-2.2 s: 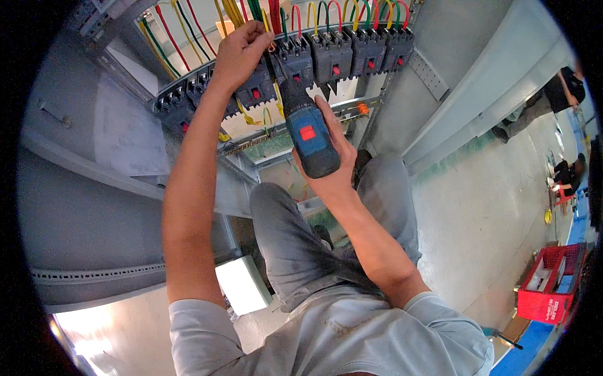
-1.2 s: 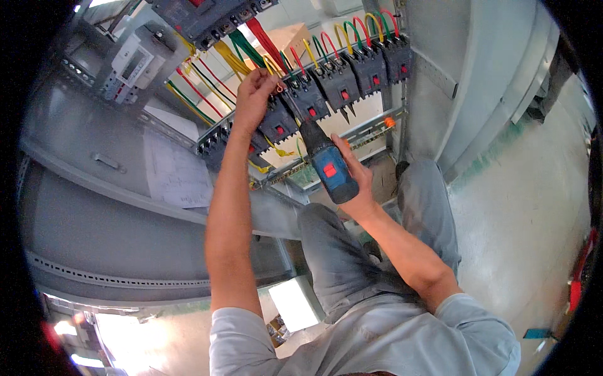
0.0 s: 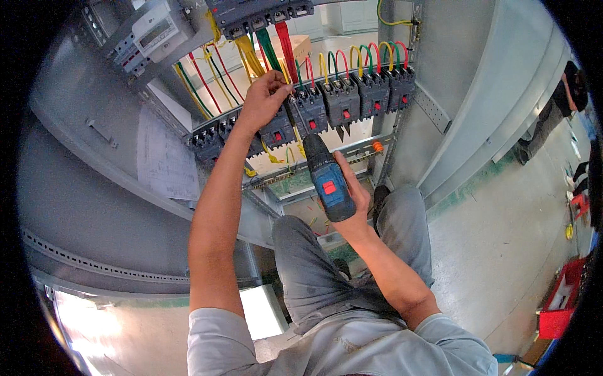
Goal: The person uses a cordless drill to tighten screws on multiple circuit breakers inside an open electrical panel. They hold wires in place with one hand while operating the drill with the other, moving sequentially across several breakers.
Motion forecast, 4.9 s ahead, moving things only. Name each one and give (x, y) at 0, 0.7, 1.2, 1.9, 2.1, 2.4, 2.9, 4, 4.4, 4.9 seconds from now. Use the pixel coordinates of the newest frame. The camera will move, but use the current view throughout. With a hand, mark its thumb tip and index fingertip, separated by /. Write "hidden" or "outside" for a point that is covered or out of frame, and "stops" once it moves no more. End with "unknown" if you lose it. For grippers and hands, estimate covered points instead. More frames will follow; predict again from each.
blue and black cordless drill: (327, 182) (319, 174) (317, 171) (311, 166) (345, 176) (385, 181) (382, 179) (338, 185) (321, 178) (308, 172)
left hand: (290, 88)/(286, 85) (291, 90)/(285, 87) (290, 88)/(284, 87) (287, 85)/(280, 86) (285, 83)/(279, 85) (236, 60)/(241, 57) (236, 47)/(256, 44) (256, 72)/(265, 89) (280, 101)/(281, 96) (282, 96)/(278, 90)
right hand: (319, 193)/(339, 152) (318, 186)/(332, 150) (312, 183)/(321, 156) (310, 181)/(325, 147) (339, 190)/(357, 155) (369, 195)/(372, 189) (366, 194)/(370, 185) (321, 201)/(332, 177) (308, 191)/(321, 167) (294, 183)/(317, 149)

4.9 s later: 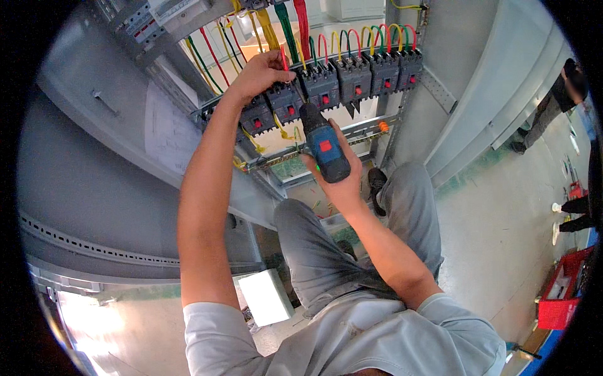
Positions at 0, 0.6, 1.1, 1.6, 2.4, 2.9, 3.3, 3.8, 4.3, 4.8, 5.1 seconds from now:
blue and black cordless drill: (324, 145) (318, 147) (317, 155) (322, 156) (327, 161) (319, 152) (317, 147) (317, 147) (321, 154) (317, 150) (317, 150)
left hand: (295, 72)/(289, 67) (289, 70)/(288, 67) (289, 74)/(288, 69) (279, 62)/(283, 64) (293, 75)/(290, 71) (293, 74)/(290, 70) stops
right hand: (310, 156)/(332, 122) (310, 161)/(329, 123) (313, 165)/(331, 129) (315, 164)/(335, 127) (323, 173)/(339, 133) (320, 165)/(335, 122) (319, 162)/(333, 118) (319, 166)/(334, 118) (316, 167)/(331, 133) (312, 163)/(320, 139) (308, 162)/(316, 143)

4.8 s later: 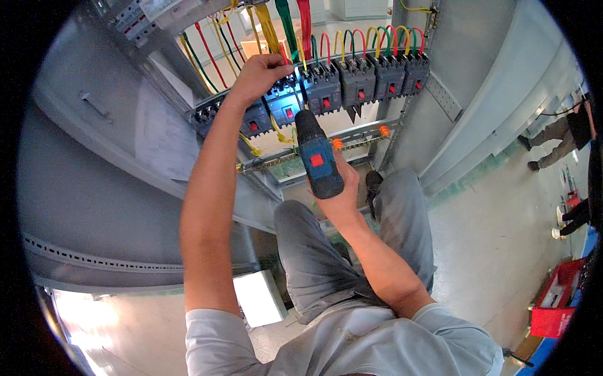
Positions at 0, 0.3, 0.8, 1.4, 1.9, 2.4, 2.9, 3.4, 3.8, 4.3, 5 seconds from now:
blue and black cordless drill: (317, 157) (316, 157) (301, 155) (379, 186) (371, 181) (404, 182) (430, 191) (412, 208) (390, 224) (396, 204) (361, 215)
left hand: (292, 69)/(288, 70) (292, 69)/(287, 69) (283, 70)/(272, 74) (290, 72)/(284, 65) (290, 71)/(282, 66) (287, 148)/(276, 132) (308, 296)/(311, 301) (302, 282)/(305, 286) (282, 288)/(284, 291) (251, 125)/(258, 119) (256, 20)/(261, 20)
right hand: (310, 170)/(320, 146) (306, 169)/(315, 150) (295, 171)/(310, 140) (364, 201)/(374, 178) (360, 195)/(369, 180) (389, 197)/(393, 186) (421, 194)/(421, 186) (404, 212)/(404, 208) (381, 231)/(383, 226) (383, 217)/(377, 202) (347, 233)/(347, 228)

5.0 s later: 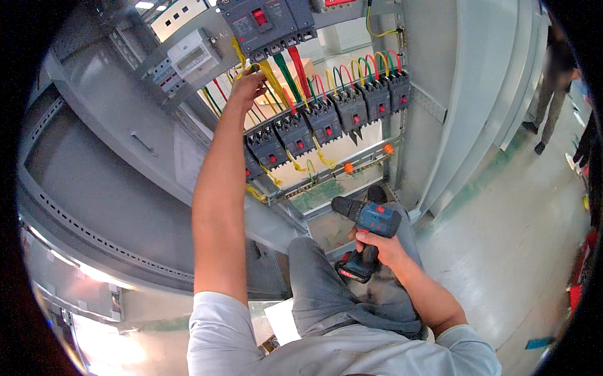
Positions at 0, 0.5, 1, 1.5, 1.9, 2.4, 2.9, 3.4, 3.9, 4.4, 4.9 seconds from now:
blue and black cordless drill: (372, 219) (371, 221) (367, 219) (358, 217) (360, 221) (344, 222) (341, 184) (332, 175) (328, 169) (326, 174) (323, 182)
left hand: (264, 70)/(267, 70) (264, 79)/(273, 98) (271, 87)/(284, 98) (284, 100)/(285, 104) (279, 86)/(291, 93) (270, 111)/(269, 108) (288, 105)/(288, 100) (294, 109)/(293, 103) (293, 109)/(291, 103) (291, 108)/(286, 106) (289, 109)/(282, 112)
right hand: (361, 236)/(362, 233) (358, 237)/(360, 233) (355, 235)/(357, 232) (344, 233)/(347, 230) (346, 238)/(349, 233) (332, 240)/(335, 236) (326, 201)/(333, 186) (320, 191)/(329, 173) (315, 183)/(328, 150) (316, 190)/(327, 157) (317, 191)/(330, 160)

